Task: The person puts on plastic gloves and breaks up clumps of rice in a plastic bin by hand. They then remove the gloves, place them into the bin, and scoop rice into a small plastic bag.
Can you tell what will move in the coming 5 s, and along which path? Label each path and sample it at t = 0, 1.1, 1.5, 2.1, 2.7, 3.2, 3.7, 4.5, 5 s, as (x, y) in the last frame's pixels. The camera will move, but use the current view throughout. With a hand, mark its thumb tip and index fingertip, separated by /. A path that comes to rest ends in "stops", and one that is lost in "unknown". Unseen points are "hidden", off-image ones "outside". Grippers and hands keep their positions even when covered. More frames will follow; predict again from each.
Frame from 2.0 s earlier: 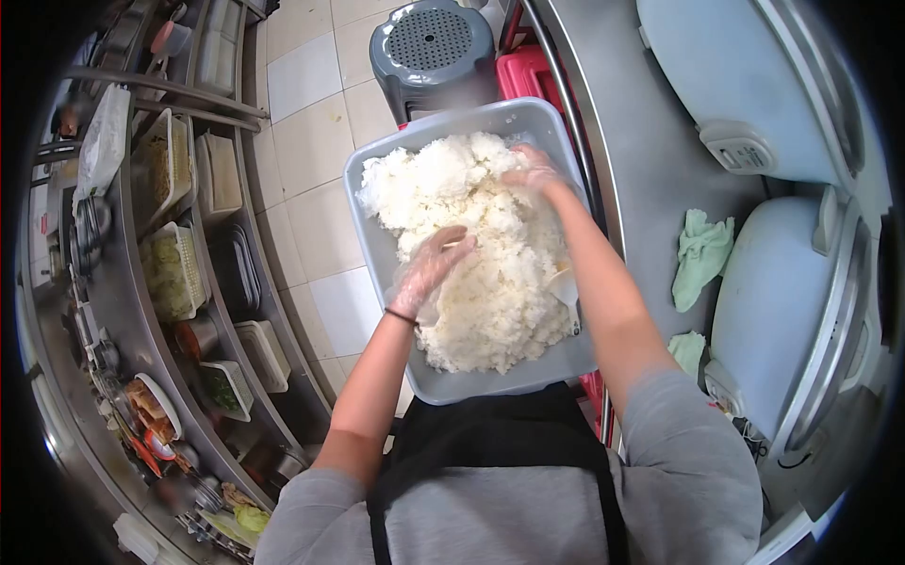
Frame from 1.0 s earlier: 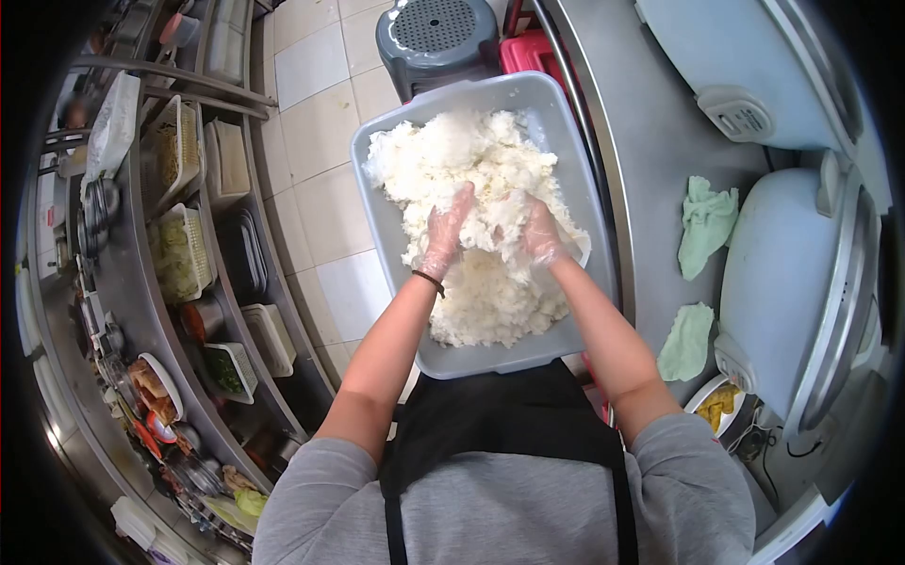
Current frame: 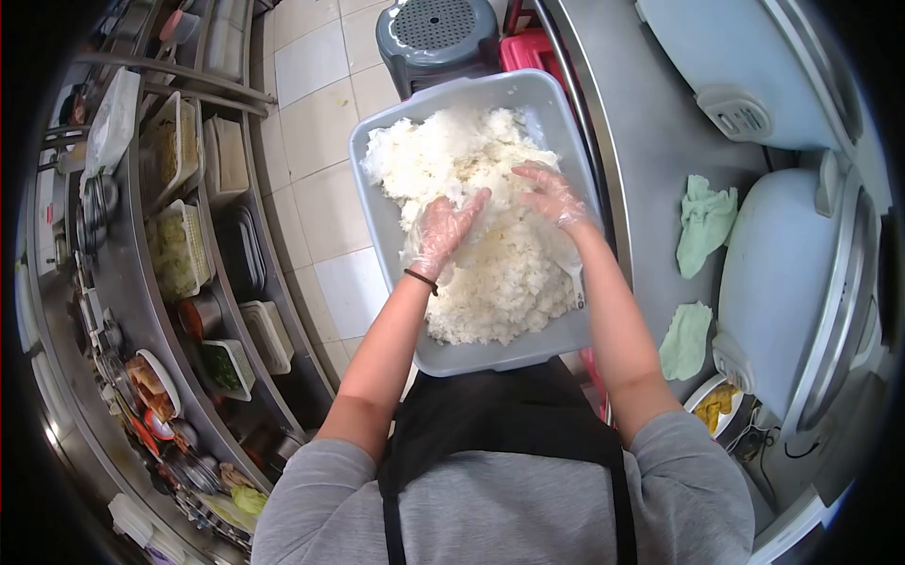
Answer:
cooked white rice: (478, 229) (474, 220) (471, 218) (473, 219) (471, 219) (471, 219) (471, 225) (462, 231) (450, 228)
left hand: (485, 198)/(455, 207) (453, 184)/(463, 196) (475, 226)/(480, 214) (491, 217)/(479, 198) (456, 217)/(442, 207) (475, 217)/(482, 212) (485, 210)/(481, 198) (479, 224)/(474, 201) (387, 166)/(392, 158)
right hand: (524, 187)/(520, 171) (471, 194)/(471, 165) (492, 240)/(469, 208) (500, 135)/(509, 112) (496, 154)/(508, 160) (484, 249)/(465, 194) (508, 226)/(497, 192) (531, 159)/(528, 136) (457, 186)/(445, 157)

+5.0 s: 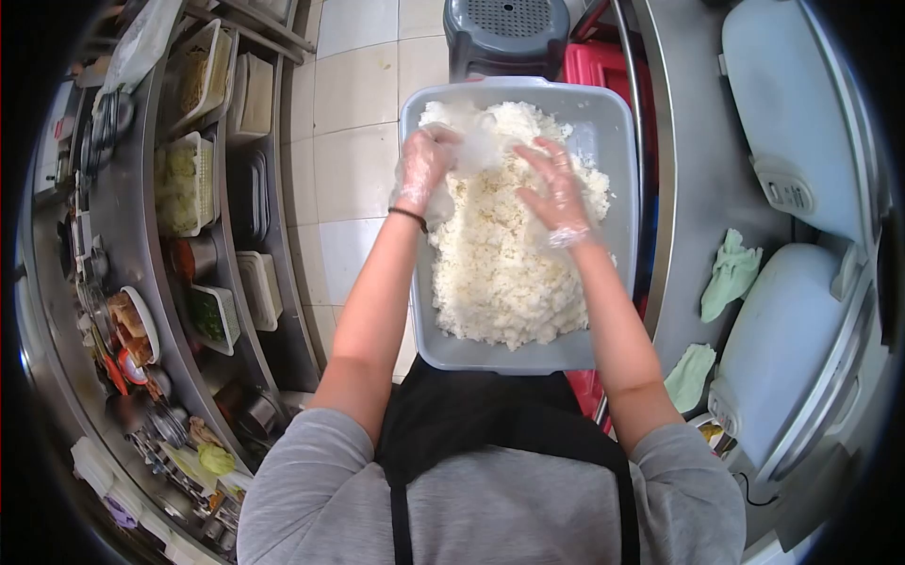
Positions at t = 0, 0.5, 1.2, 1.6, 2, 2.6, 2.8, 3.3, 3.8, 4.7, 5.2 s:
left hand: (447, 144)/(454, 137) (535, 177)/(531, 171) (515, 156)/(516, 158) (520, 178)/(522, 176) (512, 179)/(512, 168) (498, 172)/(501, 162) (499, 183)/(486, 171) (536, 227)/(530, 220) (493, 103)/(488, 99) (492, 155)/(489, 164) (493, 172)/(491, 169)
right hand: (522, 185)/(518, 153) (562, 189)/(556, 157) (538, 234)/(522, 218) (541, 232)/(524, 219) (541, 234)/(521, 220) (533, 240)/(507, 220) (527, 219)/(525, 171) (626, 104)/(597, 80) (606, 130)/(533, 102) (489, 120)/(511, 99) (490, 217)/(496, 169)

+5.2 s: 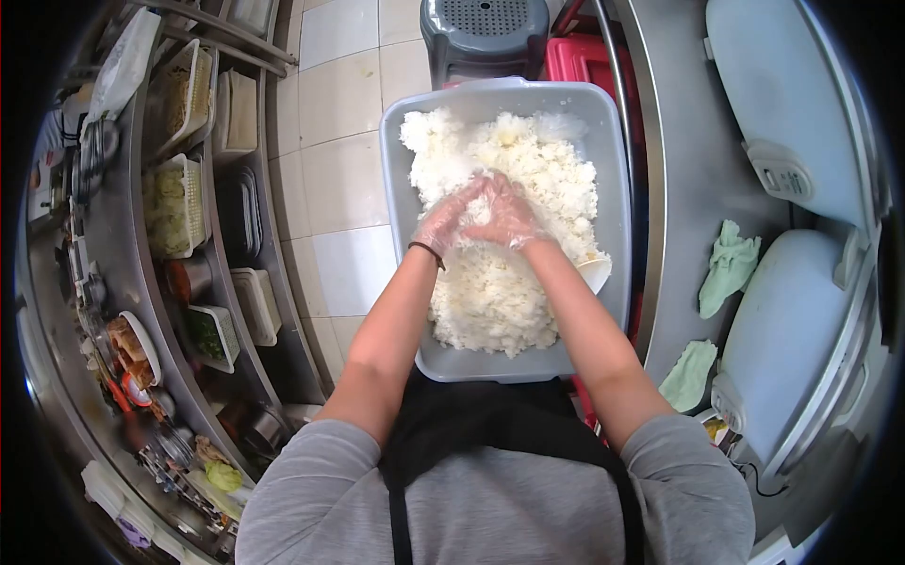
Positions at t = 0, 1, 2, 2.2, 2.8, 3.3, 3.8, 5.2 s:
left hand: (474, 178)/(474, 174) (450, 208)/(442, 202) (439, 241)/(430, 231) (449, 260)/(447, 263) (466, 243)/(477, 245) (512, 271)/(506, 254) (528, 212)/(505, 200) (466, 220)/(439, 185)
right hand: (473, 225)/(478, 175) (465, 190)/(474, 153) (468, 137)/(474, 128) (470, 147)/(479, 139) (483, 231)/(512, 202) (499, 296)/(510, 237) (552, 205)/(553, 181) (463, 201)/(460, 178)

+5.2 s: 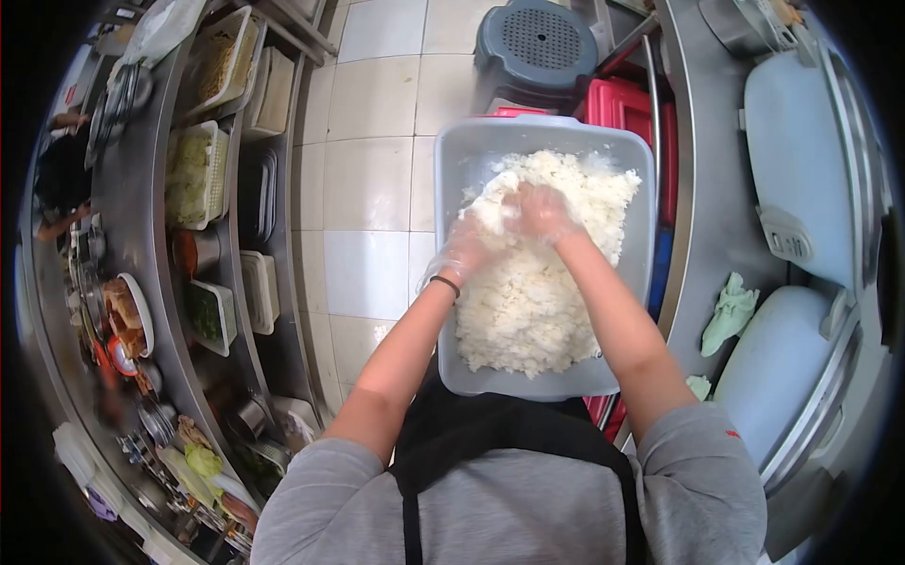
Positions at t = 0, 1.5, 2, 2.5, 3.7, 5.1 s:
cooked white rice: (533, 264) (529, 261) (543, 252) (535, 266) (550, 264) (550, 255)
left hand: (504, 242)/(483, 205) (492, 217)/(472, 202) (520, 161)/(493, 164) (537, 236)/(530, 202) (546, 297)/(564, 241) (554, 232)/(539, 226)
right hand: (512, 224)/(510, 202) (518, 199)/(516, 172) (547, 270)/(554, 239) (509, 161)/(510, 155) (573, 302)/(574, 254) (579, 222)/(587, 196)

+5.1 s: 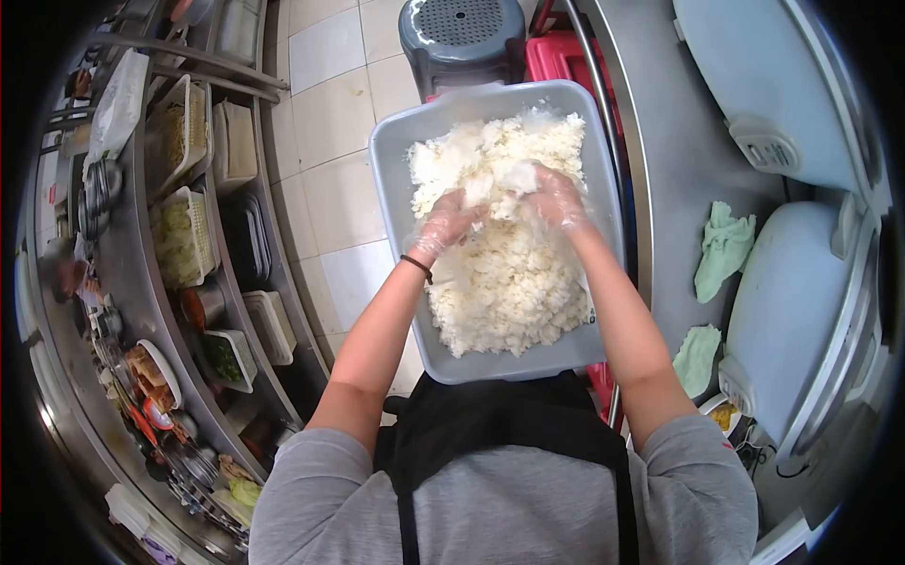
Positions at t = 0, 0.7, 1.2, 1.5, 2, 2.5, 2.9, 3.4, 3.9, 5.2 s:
cooked white rice: (503, 230) (489, 236) (497, 235) (501, 236) (501, 229) (510, 249) stops
clear plastic gloves: hidden hidden hidden hidden hidden hidden hidden (364, 354) (543, 414) (406, 332)
left hand: (491, 207)/(479, 204) (426, 138)/(427, 146) (460, 175)/(445, 162) (464, 151)/(456, 144) (489, 259)/(464, 233) (525, 236)/(503, 208) (507, 243)/(516, 222) (374, 250)/(411, 247) (496, 473)/(515, 452) (377, 325)/(389, 321)
right hand: (514, 189)/(519, 160) (437, 174)/(445, 127) (467, 188)/(461, 148) (486, 180)/(501, 155) (508, 259)/(518, 228) (554, 235)/(558, 216) (553, 287)/(554, 286) (353, 421)/(347, 424) (610, 411)/(607, 407) (450, 476)/(462, 441)

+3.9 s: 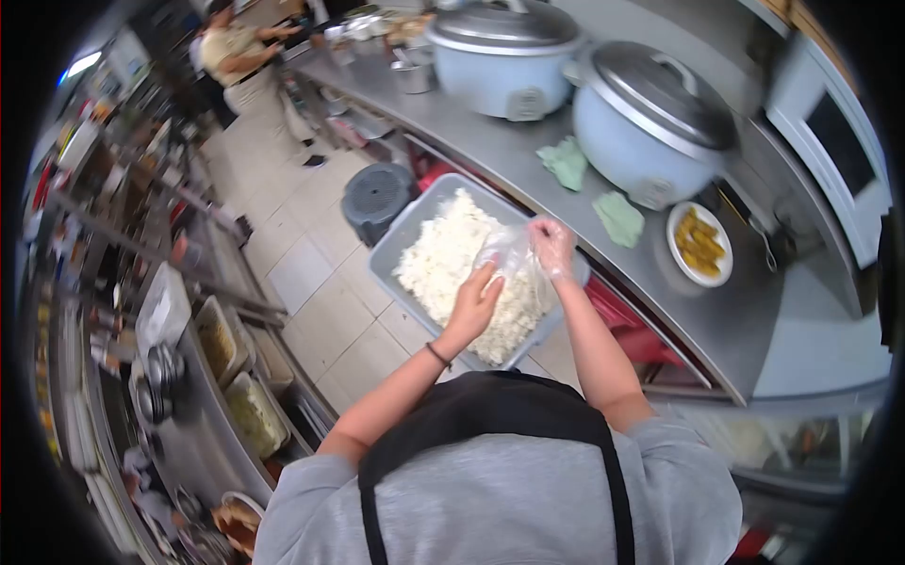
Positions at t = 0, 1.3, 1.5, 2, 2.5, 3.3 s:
clear plastic gloves: (515, 263) (425, 283) (478, 300) (399, 287) (314, 289) hidden
left hand: (500, 279)/(497, 261) (408, 284)/(413, 280) (473, 300)/(479, 297) (407, 296)/(404, 266) (319, 279)/(329, 263) (308, 289)/(306, 291)
right hand: (533, 225)/(532, 227) (488, 315)/(477, 289) (487, 301)/(476, 268) (411, 283)/(413, 283) (320, 284)/(300, 270) (398, 253)/(396, 252)

